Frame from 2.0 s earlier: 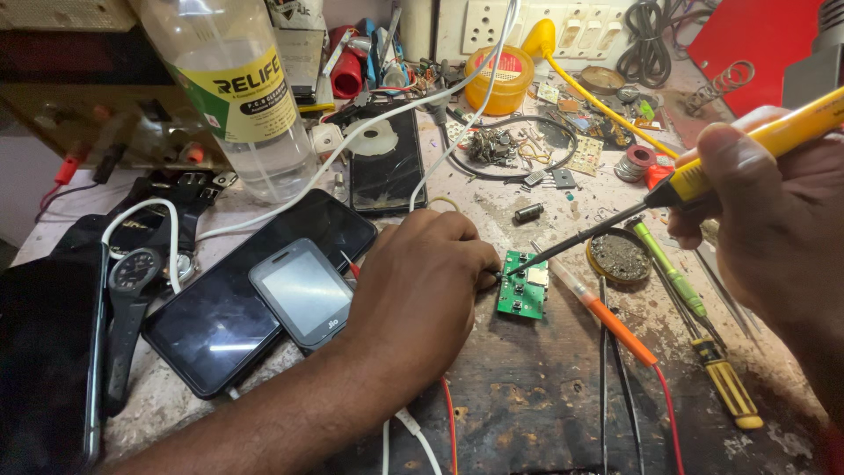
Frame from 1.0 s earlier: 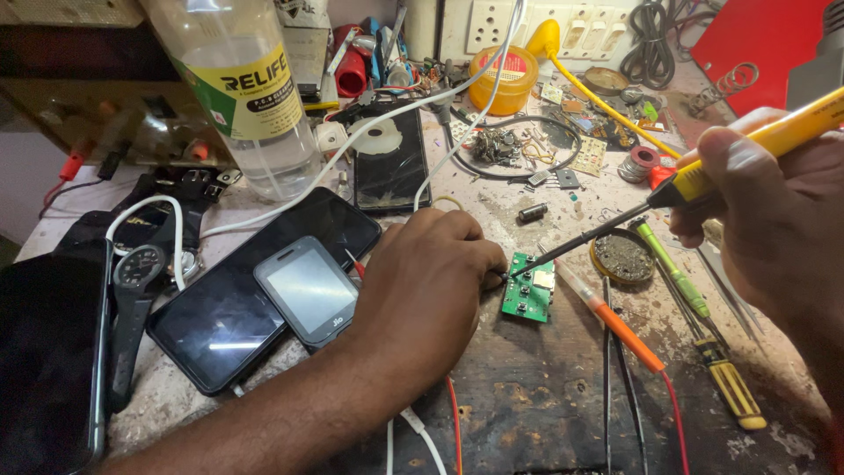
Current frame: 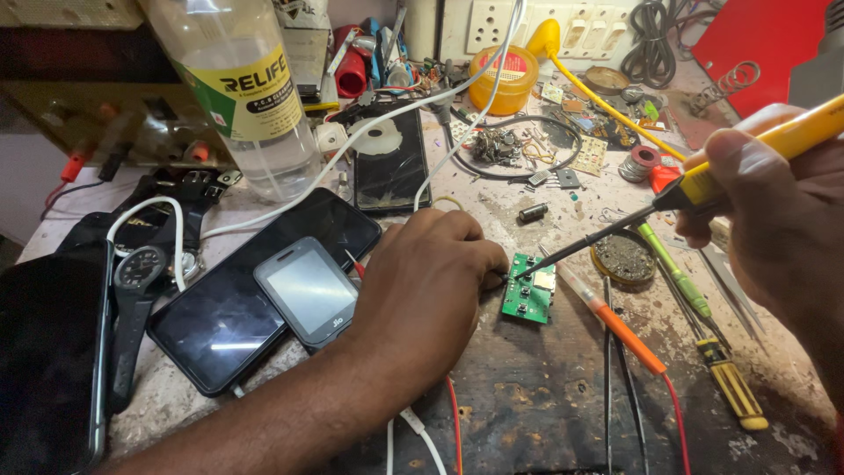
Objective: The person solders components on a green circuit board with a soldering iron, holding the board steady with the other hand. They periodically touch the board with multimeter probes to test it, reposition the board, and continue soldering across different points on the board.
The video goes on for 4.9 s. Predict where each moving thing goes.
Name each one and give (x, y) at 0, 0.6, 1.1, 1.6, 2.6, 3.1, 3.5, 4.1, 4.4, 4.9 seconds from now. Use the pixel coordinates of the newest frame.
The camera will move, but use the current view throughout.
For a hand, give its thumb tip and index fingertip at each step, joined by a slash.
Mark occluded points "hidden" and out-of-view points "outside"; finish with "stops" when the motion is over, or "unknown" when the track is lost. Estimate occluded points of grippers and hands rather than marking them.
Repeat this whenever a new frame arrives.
yellow soldering iron: (716, 175) (716, 174) (729, 173) (787, 144) (764, 156) (757, 152) (761, 150) (751, 158) stops
green circuit board with buttons: (529, 289) (530, 289) (533, 290) (546, 294) (541, 293) stops
left hand: (484, 280)/(500, 272) (487, 281)/(506, 271) (488, 280)/(506, 273) (505, 287)/(516, 276) (500, 288)/(511, 277) stops
right hand: (731, 138)/(712, 168) (729, 138)/(709, 162) (728, 137)/(704, 167) (766, 124)/(736, 153) (742, 132)/(717, 166) (726, 139)/(705, 163) (730, 137)/(712, 160) (733, 141)/(707, 172) stops

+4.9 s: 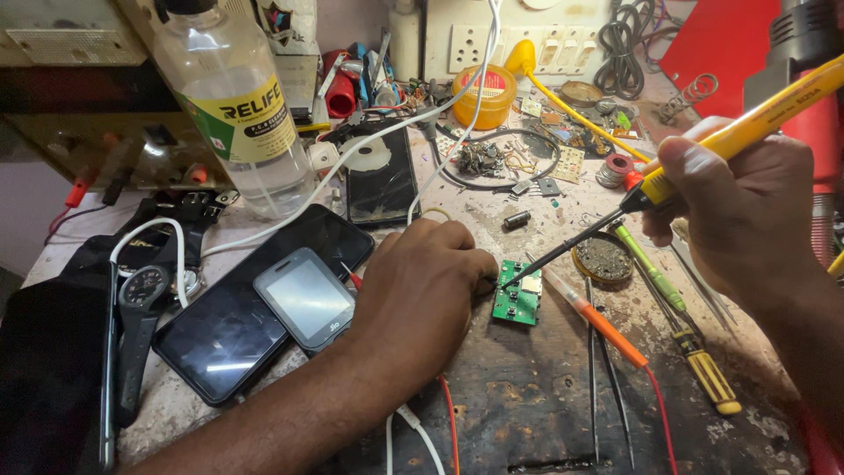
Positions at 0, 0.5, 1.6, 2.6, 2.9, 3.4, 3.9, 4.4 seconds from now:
right hand: (675, 146)/(659, 173) (697, 140)/(678, 164) (675, 144)/(659, 174) (674, 143)/(655, 166) (677, 146)/(658, 165) (682, 142)/(664, 166) (680, 159)/(667, 184) (684, 153)/(671, 179)

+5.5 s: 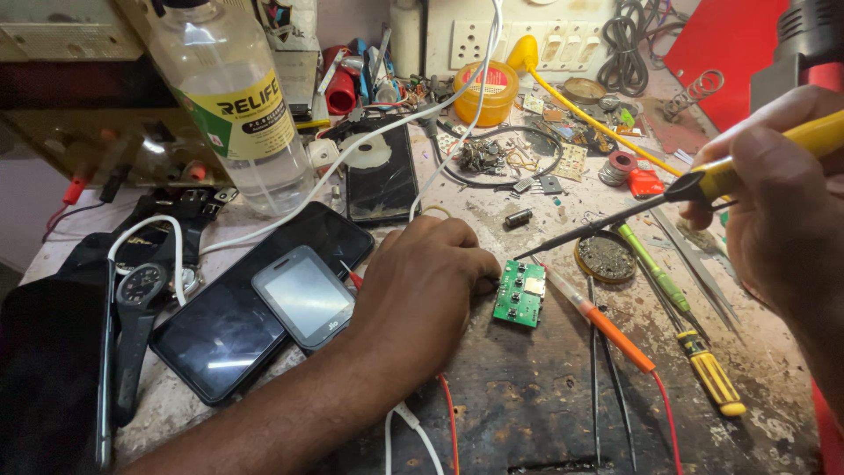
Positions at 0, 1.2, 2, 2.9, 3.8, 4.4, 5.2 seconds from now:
yellow soldering iron: (745, 168) outside (781, 85) stops
green circuit board with buttons: (520, 293) (540, 282) (541, 292) stops
green circuit board with yellow wire: hidden (440, 219) (455, 253) (430, 227) stops
orange test probe: (599, 319) (599, 319) (610, 324) (643, 250) (677, 259) (651, 319) (636, 317)
red test probe: (359, 280) (359, 280) (359, 280) (407, 333) (446, 383) (460, 238) (468, 226)
left hand: (481, 292)/(493, 281) (511, 291)/(494, 280) (467, 248)/(464, 240) (374, 323)/(399, 325) (422, 363)/(424, 349) (505, 259)/(500, 248) (511, 266)/(498, 263)
right hand: (755, 138)/(741, 166) outside (594, 291)/(632, 276) (613, 251)/(620, 207) (595, 248)/(597, 223) (589, 325)/(572, 292) (578, 328)/(565, 296)

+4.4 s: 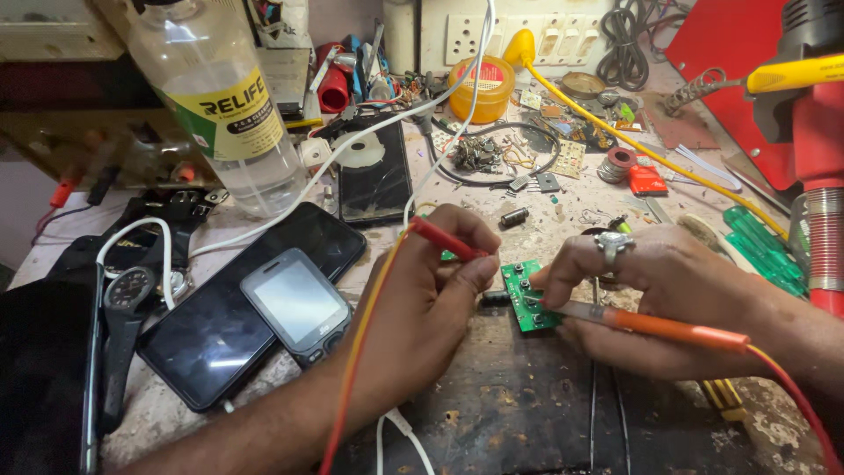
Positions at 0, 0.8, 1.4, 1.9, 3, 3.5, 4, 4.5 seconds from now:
orange test probe: (646, 325) (630, 321) (626, 322) (627, 317) (647, 249) (628, 248) (609, 263) (612, 268)
left hand: (491, 264)/(487, 252) (499, 270)/(487, 267) stops
right hand: (582, 330)/(565, 296) (571, 333)/(557, 299) (571, 330)/(558, 306) (572, 331)/(556, 306) (623, 252)/(599, 242) (615, 277)/(612, 258) (596, 289)/(596, 271) (598, 294)/(599, 279)

